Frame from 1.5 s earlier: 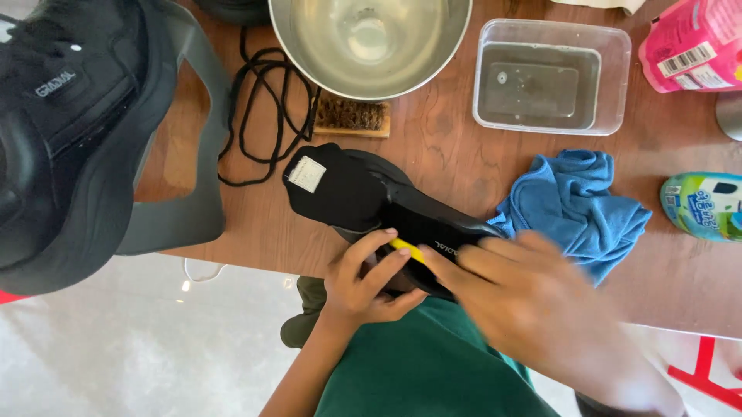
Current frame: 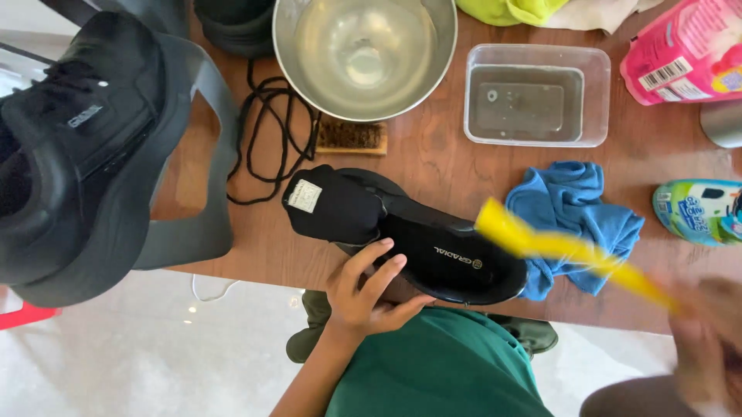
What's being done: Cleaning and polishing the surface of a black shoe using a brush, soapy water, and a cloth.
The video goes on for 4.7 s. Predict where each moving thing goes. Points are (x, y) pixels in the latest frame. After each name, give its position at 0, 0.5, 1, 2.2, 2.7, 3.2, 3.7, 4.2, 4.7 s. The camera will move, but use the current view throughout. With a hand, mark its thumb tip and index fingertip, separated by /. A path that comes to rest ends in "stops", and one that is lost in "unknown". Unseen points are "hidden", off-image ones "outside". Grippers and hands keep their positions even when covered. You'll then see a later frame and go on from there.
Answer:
yellow-handled small brush: (574, 255) (461, 183) stops
blue microfiber cloth: (573, 220) (573, 220) (612, 257) (445, 227) (449, 270) (458, 262) (448, 238) (459, 228) (450, 230)
unlaced black shoe with white tongue label: (403, 237) (442, 222) (442, 220) (376, 210) (383, 218) (381, 212) (386, 221) stops
left hand: (431, 297)/(403, 260) (489, 291)/(476, 276) (453, 277)/(443, 269) (383, 287)/(400, 267) (373, 318)/(397, 260) (372, 304)/(399, 259) (340, 253)/(343, 254) (366, 260)/(361, 248) (401, 255)/(378, 191)
right hand: (664, 315)/(653, 297) (591, 213)/(592, 189) (666, 284)/(681, 286) (446, 328)/(423, 260) (465, 300)/(442, 263) (519, 348)/(477, 296) (478, 292)/(432, 272) (435, 278)/(399, 241) (416, 256)/(398, 229)

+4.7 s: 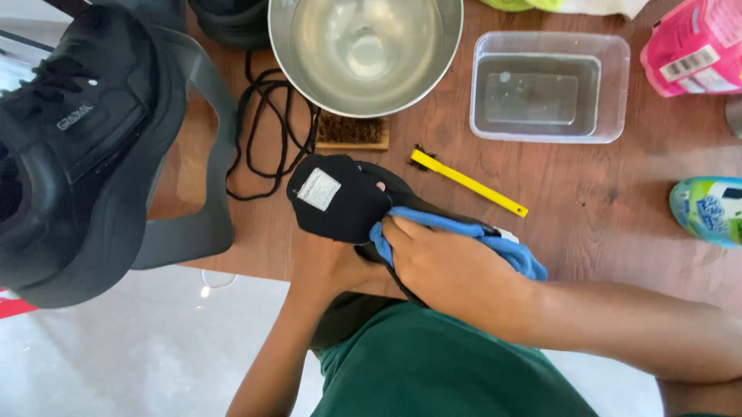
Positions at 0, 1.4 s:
blue microfiber cloth: (454, 232) (450, 259)
left hand: (404, 255)/(381, 191) (410, 271)/(389, 185)
right hand: (419, 257)/(401, 229) (459, 305)/(450, 282)

